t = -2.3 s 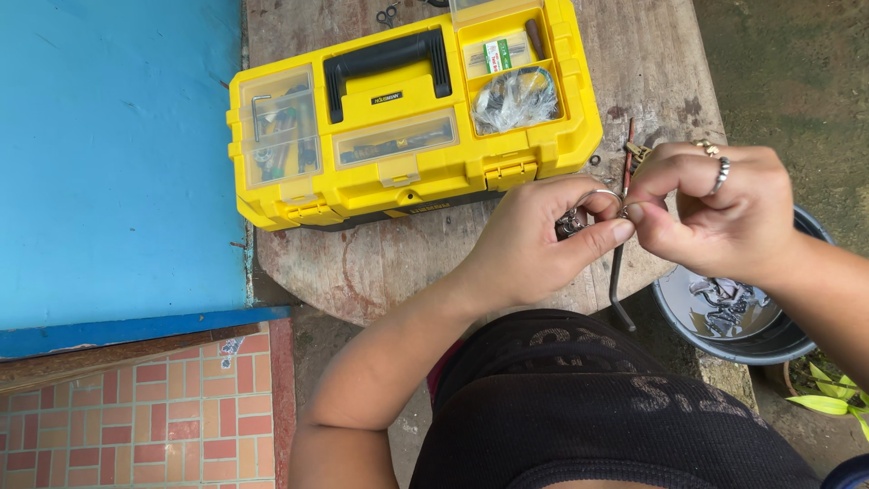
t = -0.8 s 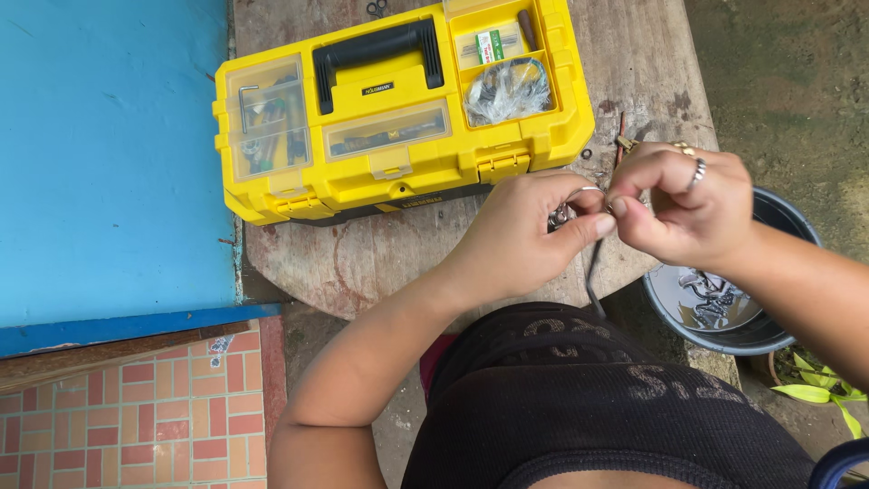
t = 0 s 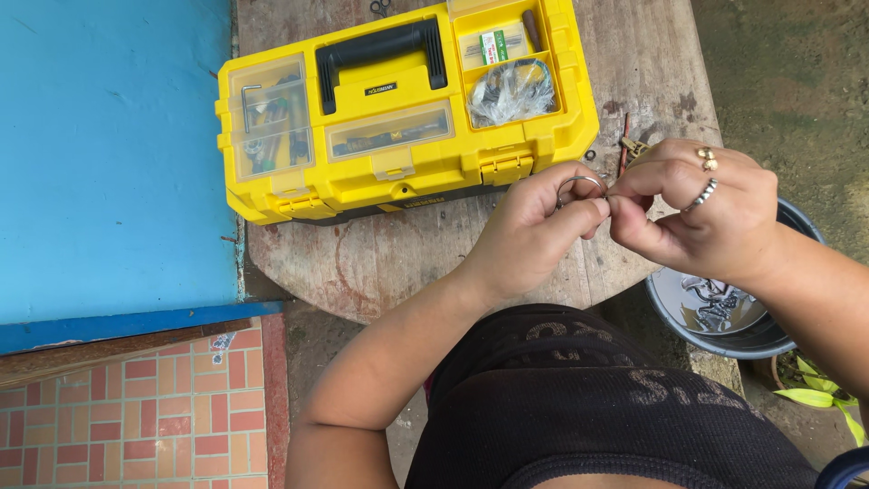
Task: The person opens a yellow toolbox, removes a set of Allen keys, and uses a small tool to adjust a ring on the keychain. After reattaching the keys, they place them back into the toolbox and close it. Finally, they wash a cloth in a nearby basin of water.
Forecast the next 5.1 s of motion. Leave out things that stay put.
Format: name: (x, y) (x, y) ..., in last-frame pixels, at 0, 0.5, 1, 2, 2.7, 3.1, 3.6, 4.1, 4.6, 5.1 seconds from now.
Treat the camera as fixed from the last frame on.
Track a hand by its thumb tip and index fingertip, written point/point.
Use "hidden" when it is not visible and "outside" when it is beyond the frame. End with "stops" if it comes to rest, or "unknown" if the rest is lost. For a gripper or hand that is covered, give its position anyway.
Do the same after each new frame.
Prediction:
set of black Allen keys on a ring: (581, 197) (586, 201) (589, 195) (592, 196) (579, 206) (581, 218) (587, 244) (586, 240) (582, 214) (579, 207)
left hand: (605, 208)/(606, 211) (596, 215)/(591, 222) (612, 208)/(602, 216) (610, 207)/(597, 214) (582, 181)/(574, 185) (596, 201)/(586, 198) (611, 218)/(606, 208) (605, 216)/(605, 204) (587, 177)/(579, 178) (573, 179)/(567, 164)
right hand: (601, 195)/(626, 187) (595, 205)/(615, 200) (612, 196)/(633, 194) (615, 192)/(637, 194) (588, 219)/(603, 173) (616, 229)/(611, 205) (627, 229)/(620, 216) (627, 215)/(618, 203) (601, 214)/(606, 183) (597, 216)/(602, 192)

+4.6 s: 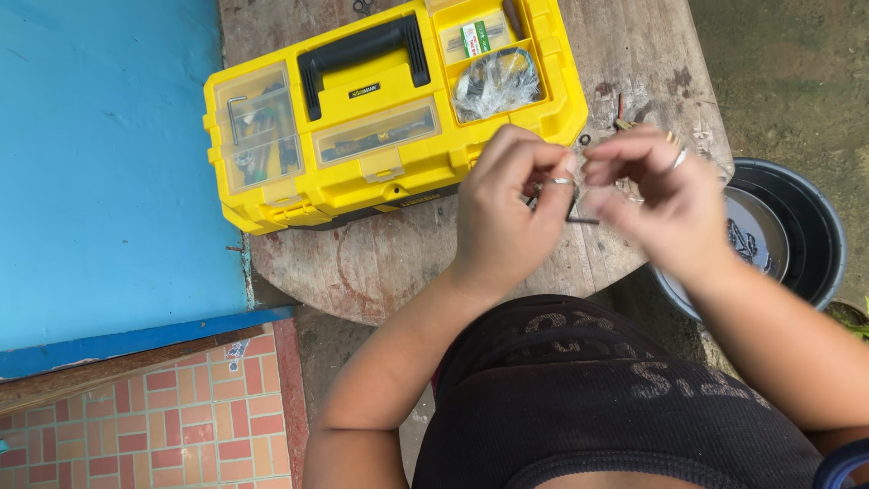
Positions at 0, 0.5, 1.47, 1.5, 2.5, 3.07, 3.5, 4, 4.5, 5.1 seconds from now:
set of black Allen keys on a ring: (568, 201) (565, 194) (572, 211) (573, 210) (568, 200) (555, 182) (558, 184) (562, 189) (585, 200) (574, 219)
left hand: (569, 164)/(561, 165) (557, 166)/(550, 151) (566, 193)/(560, 200) (565, 194)/(559, 202) (566, 192)/(554, 196) (563, 186)/(553, 194) (552, 181)/(536, 195) (554, 181)/(541, 194) (576, 211)/(572, 215) (584, 195)/(573, 192)
right hand: (588, 200)/(591, 167) (583, 202)/(586, 177) (603, 208)/(588, 214) (606, 207)/(587, 214) (587, 207)/(570, 195) (577, 190)/(576, 177) (566, 196)/(557, 174) (576, 193)/(572, 182) (603, 189)/(600, 181) (594, 203)/(594, 194)

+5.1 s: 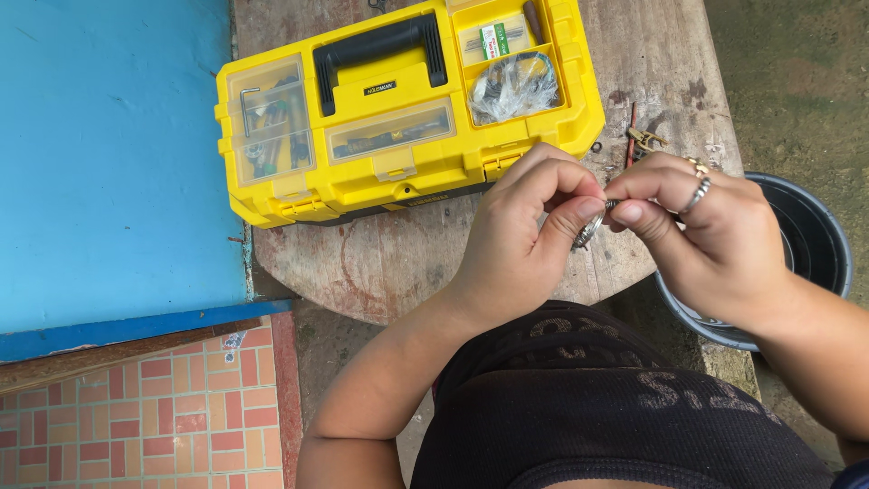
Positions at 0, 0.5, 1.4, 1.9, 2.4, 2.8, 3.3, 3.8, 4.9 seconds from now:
set of black Allen keys on a ring: (591, 225) (595, 235) (606, 241) (603, 225) (609, 236) (607, 247) (605, 242) stops
left hand: (603, 202)/(592, 198) (613, 216)/(593, 215) (611, 218)/(607, 224) (609, 210)/(605, 201) (615, 225)/(607, 213) (614, 226)/(606, 214) (614, 215)/(601, 206) (620, 229)/(603, 219) (612, 228)/(598, 231)
right hand: (612, 210)/(611, 201) (608, 227)/(614, 211) (630, 239)/(624, 228) (643, 200)/(609, 200) (647, 216)/(609, 206) (655, 212)/(613, 206) (651, 207)/(613, 210) (617, 220)/(619, 187) (614, 213)/(635, 208)

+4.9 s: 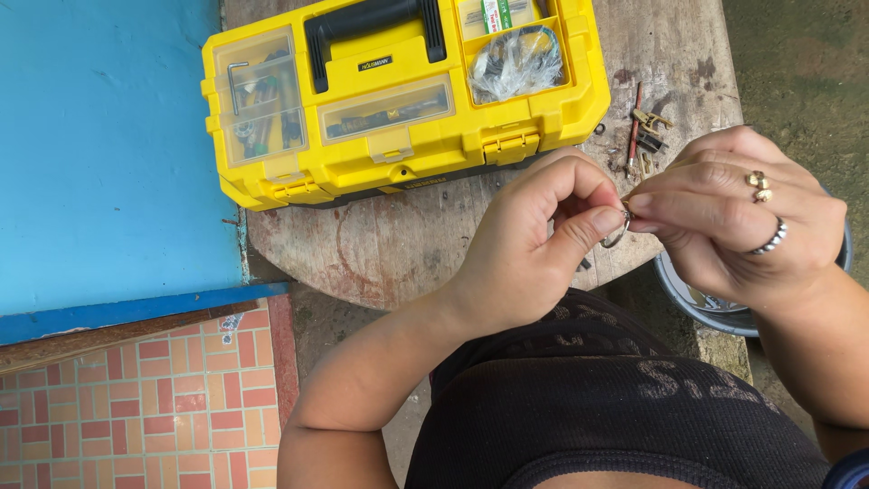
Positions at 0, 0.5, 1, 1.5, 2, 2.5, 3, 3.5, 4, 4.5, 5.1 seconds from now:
set of black Allen keys on a ring: (612, 231) (614, 234) (600, 235) (598, 207) (568, 206) (575, 212) (581, 208) (578, 197) (567, 184) (576, 173) (567, 195)
left hand: (620, 222)/(606, 225) (628, 214)/(601, 220) (616, 206)/(596, 205) (596, 185)/(594, 179) (561, 179)/(565, 179) (558, 162)/(566, 163) (561, 160)/(576, 158) (568, 155)/(588, 151) (569, 149)/(586, 169) (541, 133)/(560, 156) (544, 142)/(563, 169)
right hand: (623, 206)/(647, 202) (641, 194)/(639, 197) (610, 207)/(624, 203) (611, 177)/(620, 168) (608, 178)/(602, 160) (602, 200)/(597, 184) (612, 195)/(610, 175) (603, 188)/(600, 175) (606, 173)/(598, 157) (640, 150)/(636, 134) (620, 180)/(616, 159)

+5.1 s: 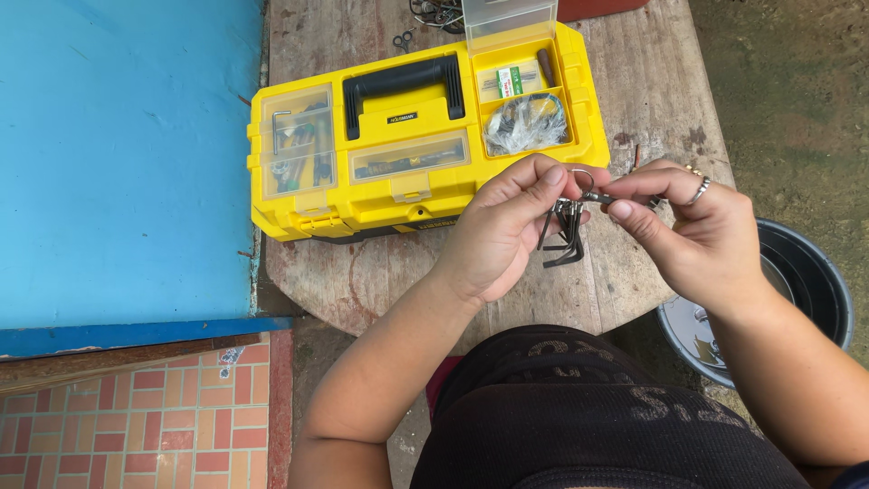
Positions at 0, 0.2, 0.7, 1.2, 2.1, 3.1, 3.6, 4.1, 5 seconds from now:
set of black Allen keys on a ring: (570, 220) (562, 214) (517, 196) (508, 161) (524, 74) (518, 78) (516, 80) (517, 82) (512, 89)
single silver Allen key: (276, 128) (276, 128) (276, 128) (276, 128) (276, 128) (276, 128) (276, 128) (276, 128) (413, 75)
left hand: (551, 174)/(567, 197) (549, 171)/(564, 197) (510, 150)/(538, 167) (451, 115)/(481, 107) (483, 65)/(483, 65) (481, 86)/(487, 76) (483, 86)/(475, 78) (483, 81)/(488, 56) (257, 138)/(260, 140)
right hand: (615, 211)/(611, 194) (606, 212)/(602, 195) (551, 220)/(537, 167) (551, 155)/(506, 155) (550, 63)/(537, 59) (571, 82)/(565, 75) (553, 99)/(556, 72) stops

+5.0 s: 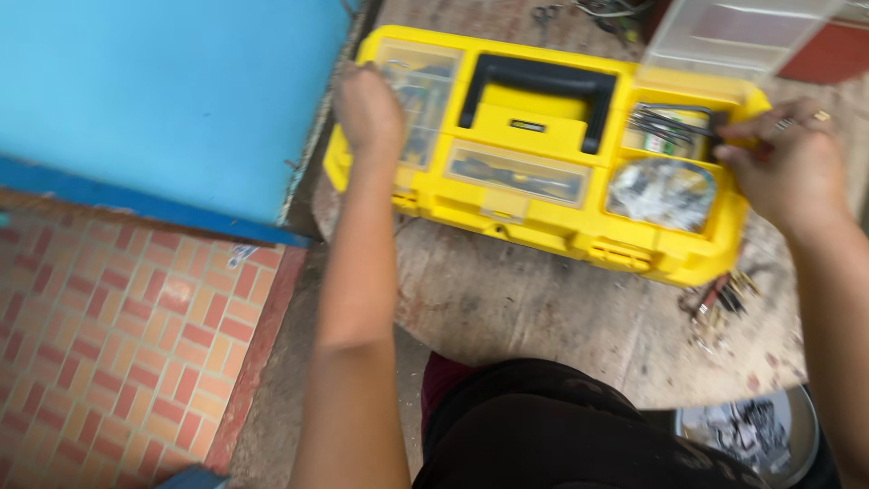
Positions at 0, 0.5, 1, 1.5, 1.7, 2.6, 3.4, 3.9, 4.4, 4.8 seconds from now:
set of black Allen keys on a ring: (672, 130) (692, 139) (709, 155) (703, 150) (692, 138) (700, 143) (701, 147) (714, 148) (690, 131) (681, 134)
single silver Allen key: (590, 90) (731, 99) (742, 126) (726, 129) (723, 116) (741, 121) (741, 121) (741, 121) hidden hidden
left hand: (373, 70)/(373, 72) (692, 97)/(695, 98) (703, 122)/(705, 125) (686, 118)/(691, 124) (671, 102)/(675, 100) (660, 151)/(673, 139) (672, 142)/(674, 142) (680, 151)/(693, 136) (657, 142)/(665, 136) (644, 115)/(650, 98)
right hand: (723, 159)/(729, 138) (740, 164)/(749, 141) (741, 171)/(749, 152) (739, 162)/(744, 145) (741, 154)/(742, 139) (783, 163)/(784, 164) (711, 163)/(716, 170) (760, 176)/(764, 163) (714, 139)/(717, 135) (713, 146)/(714, 134)

